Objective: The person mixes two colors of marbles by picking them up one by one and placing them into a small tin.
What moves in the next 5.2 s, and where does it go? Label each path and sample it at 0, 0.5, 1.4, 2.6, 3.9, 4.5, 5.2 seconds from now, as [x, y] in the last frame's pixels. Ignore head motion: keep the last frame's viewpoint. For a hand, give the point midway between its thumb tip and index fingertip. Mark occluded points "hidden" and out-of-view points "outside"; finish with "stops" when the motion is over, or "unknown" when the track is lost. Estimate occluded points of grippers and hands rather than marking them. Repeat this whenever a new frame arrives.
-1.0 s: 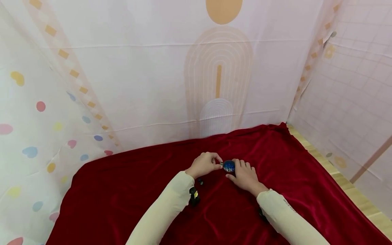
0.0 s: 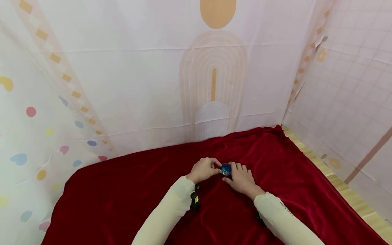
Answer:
green glass marble: hidden hidden hidden [194, 178] [218, 169] [223, 169] hidden
left hand: [212, 168] [197, 170] [183, 178] [186, 178] [209, 169] [214, 168] [196, 166]

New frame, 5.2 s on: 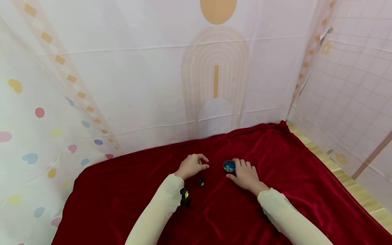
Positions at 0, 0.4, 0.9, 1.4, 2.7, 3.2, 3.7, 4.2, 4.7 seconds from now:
dark green glass marble: [205, 167] [205, 167] [205, 167] [204, 167] [218, 166] [225, 164] [230, 165] hidden hidden
left hand: [200, 164] [196, 166] [196, 168] [196, 168] [210, 166] [216, 164] [222, 166] [221, 165] [206, 166]

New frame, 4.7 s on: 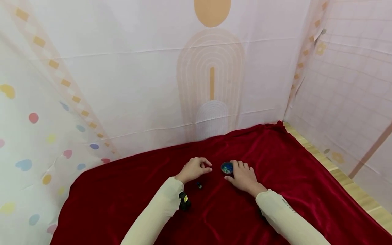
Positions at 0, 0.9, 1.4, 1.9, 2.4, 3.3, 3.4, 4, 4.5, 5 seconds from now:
blue glass marble: [198, 184] [198, 184] [199, 183] [201, 175] [212, 169] [221, 166] [222, 165] hidden hidden hidden
left hand: [203, 168] [188, 179] [190, 183] [194, 175] [203, 169] [213, 166] [214, 166] [212, 165] [203, 168] [193, 177]

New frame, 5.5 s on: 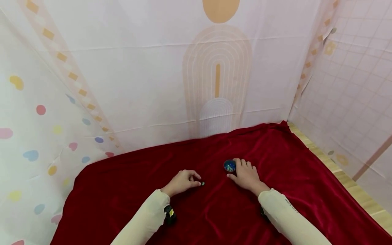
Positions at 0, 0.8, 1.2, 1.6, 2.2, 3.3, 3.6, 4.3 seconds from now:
light green glass marble: [203, 183] [203, 184] [202, 181] [208, 178] [219, 172] [230, 163] [230, 163] hidden
left hand: [192, 181] [194, 183] [194, 181] [199, 177] [210, 171] [221, 163] [222, 163] [216, 163]

